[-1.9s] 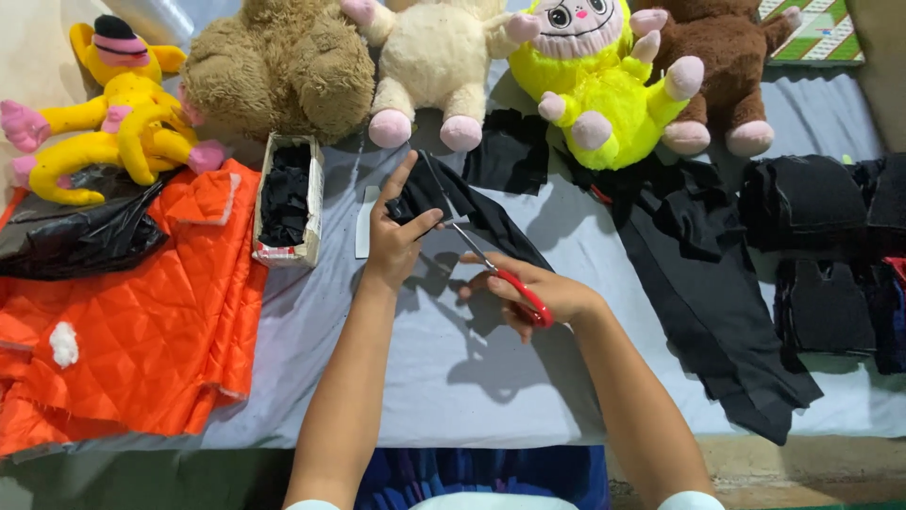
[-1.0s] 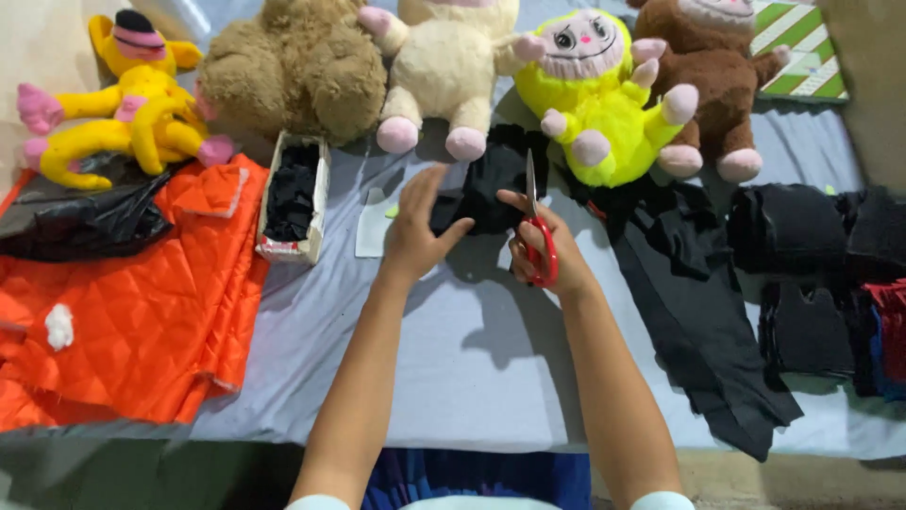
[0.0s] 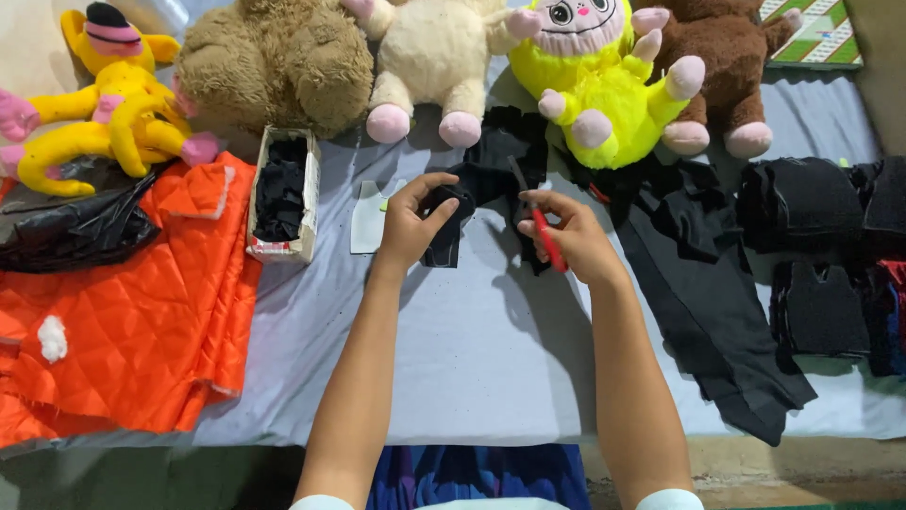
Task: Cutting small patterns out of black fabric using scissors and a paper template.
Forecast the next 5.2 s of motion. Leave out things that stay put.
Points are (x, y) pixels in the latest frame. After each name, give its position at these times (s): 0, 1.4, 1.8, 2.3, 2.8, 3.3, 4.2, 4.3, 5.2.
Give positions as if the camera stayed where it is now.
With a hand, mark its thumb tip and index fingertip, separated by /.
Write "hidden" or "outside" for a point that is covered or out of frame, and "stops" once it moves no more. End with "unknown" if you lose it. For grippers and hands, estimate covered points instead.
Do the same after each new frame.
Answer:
red-handled scissors: (538, 220) (495, 252) (487, 250) (483, 258) (485, 249) (484, 250) (484, 251) (484, 252) (530, 209)
small black fabric piece: (478, 203) (466, 203) (465, 216) (468, 215) (462, 215) (462, 215) (463, 215) (463, 215) (474, 236)
left hand: (456, 201)/(455, 178) (444, 224)/(434, 162) (454, 238)/(450, 173) (449, 230)/(443, 168) (454, 238)/(449, 172) (457, 236)/(453, 170) (455, 241)/(451, 173) (456, 240)/(452, 172) (487, 241)/(489, 190)
right hand: (521, 227)/(524, 199) (526, 276)/(459, 223) (497, 261)/(456, 214) (466, 269)/(463, 196) (475, 260)/(472, 194) (471, 261)/(469, 194) (468, 266)/(463, 199) (468, 267)/(462, 198) (508, 209)/(514, 186)

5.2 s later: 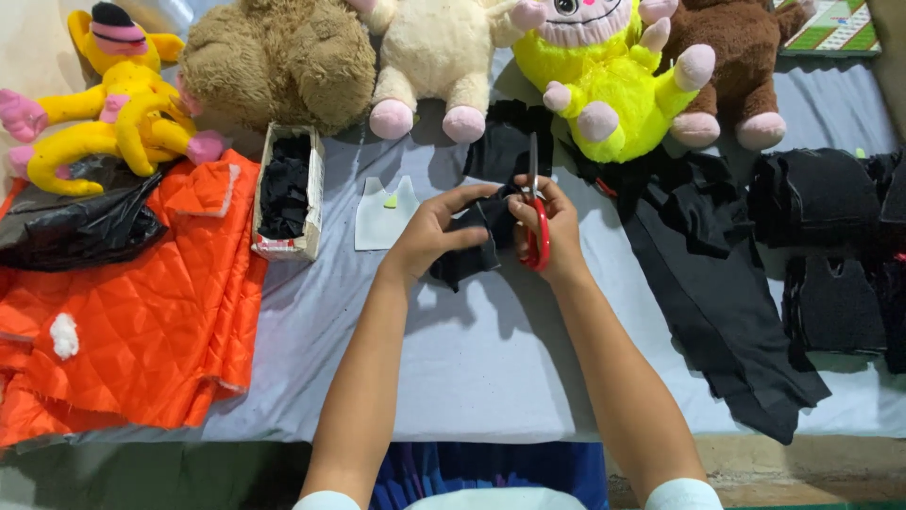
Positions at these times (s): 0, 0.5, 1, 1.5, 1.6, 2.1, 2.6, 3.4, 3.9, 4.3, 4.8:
red-handled scissors: (535, 204) (545, 196) (535, 243) (507, 254) (506, 250) (494, 247) (495, 246) (494, 244) (505, 239) (516, 226) (528, 217)
small black fabric piece: (478, 231) (482, 221) (477, 221) (484, 214) (484, 214) (491, 215) (492, 214) (493, 212) (497, 214) (478, 226) (487, 222)
left hand: (491, 236)/(493, 185) (467, 212)/(466, 176) (464, 207)/(459, 177) (454, 194)/(450, 166) (451, 191)/(451, 166) (465, 210)/(453, 164) (475, 219)/(463, 169) (477, 219)/(462, 161) (475, 219)/(460, 159) (459, 197)/(465, 168) (491, 230)/(493, 219)
right hand: (513, 204)/(519, 181) (524, 191)/(528, 165) (528, 244)/(486, 226) (497, 262)/(461, 254) (496, 259)/(459, 248) (474, 257)/(452, 244) (471, 252)/(465, 248) (472, 253)/(469, 255) (475, 242)/(469, 238) (488, 232)/(491, 213) (501, 220)/(502, 196)

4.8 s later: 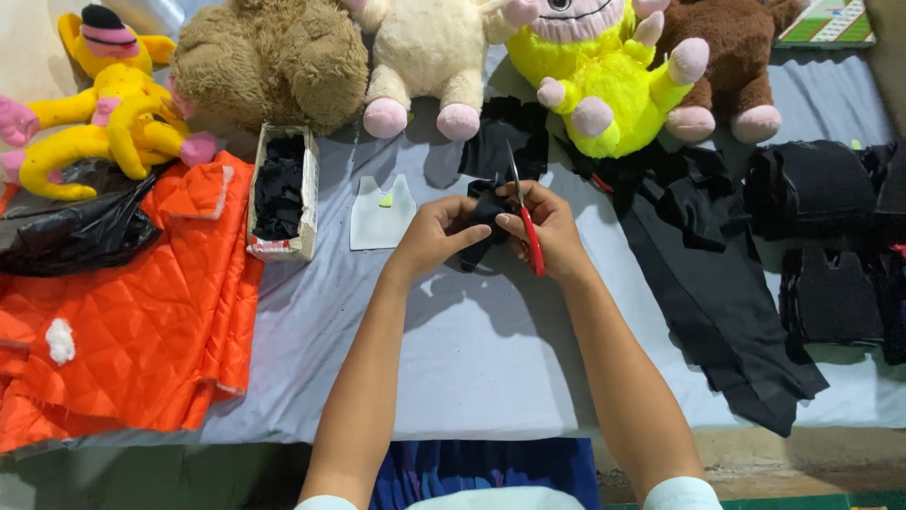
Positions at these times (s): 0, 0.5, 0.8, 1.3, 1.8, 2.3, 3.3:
small black fabric piece: (484, 220) (483, 224) (484, 222) (486, 224) (488, 239) (471, 209) (472, 211)
left hand: (488, 228)/(490, 216) (474, 201)/(476, 206) (457, 198)/(474, 198) (436, 183)/(486, 191) (500, 248)/(508, 236) (474, 199)/(453, 159) (454, 188)/(454, 162)
right hand: (498, 218)/(499, 194) (502, 218)/(501, 199) (511, 204)/(505, 187) (507, 206)/(506, 185) (495, 217)/(494, 189) (494, 203)/(490, 185) (493, 215)/(499, 193)

